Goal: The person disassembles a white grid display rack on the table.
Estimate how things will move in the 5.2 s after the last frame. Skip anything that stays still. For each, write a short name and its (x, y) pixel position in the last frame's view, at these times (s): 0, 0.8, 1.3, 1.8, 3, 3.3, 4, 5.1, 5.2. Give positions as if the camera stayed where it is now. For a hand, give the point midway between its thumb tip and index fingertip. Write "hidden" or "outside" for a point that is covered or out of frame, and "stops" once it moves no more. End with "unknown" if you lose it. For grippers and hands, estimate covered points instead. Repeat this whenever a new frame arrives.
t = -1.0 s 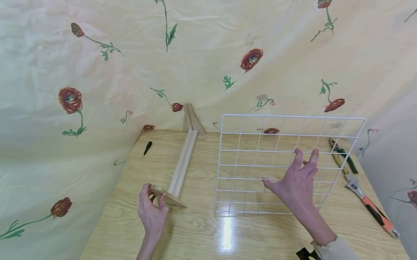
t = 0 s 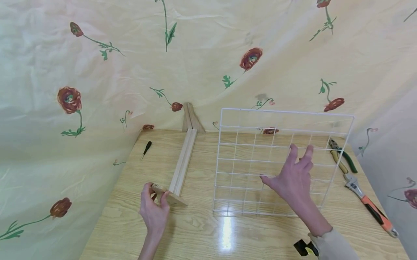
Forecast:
white wire grid panel: (274, 165) (268, 161) (265, 162) (261, 162) (253, 164) (251, 164) (248, 165) (246, 169) (246, 169)
right hand: (284, 162) (277, 155) (273, 154) (269, 153) (260, 155) (257, 155) (254, 155) stops

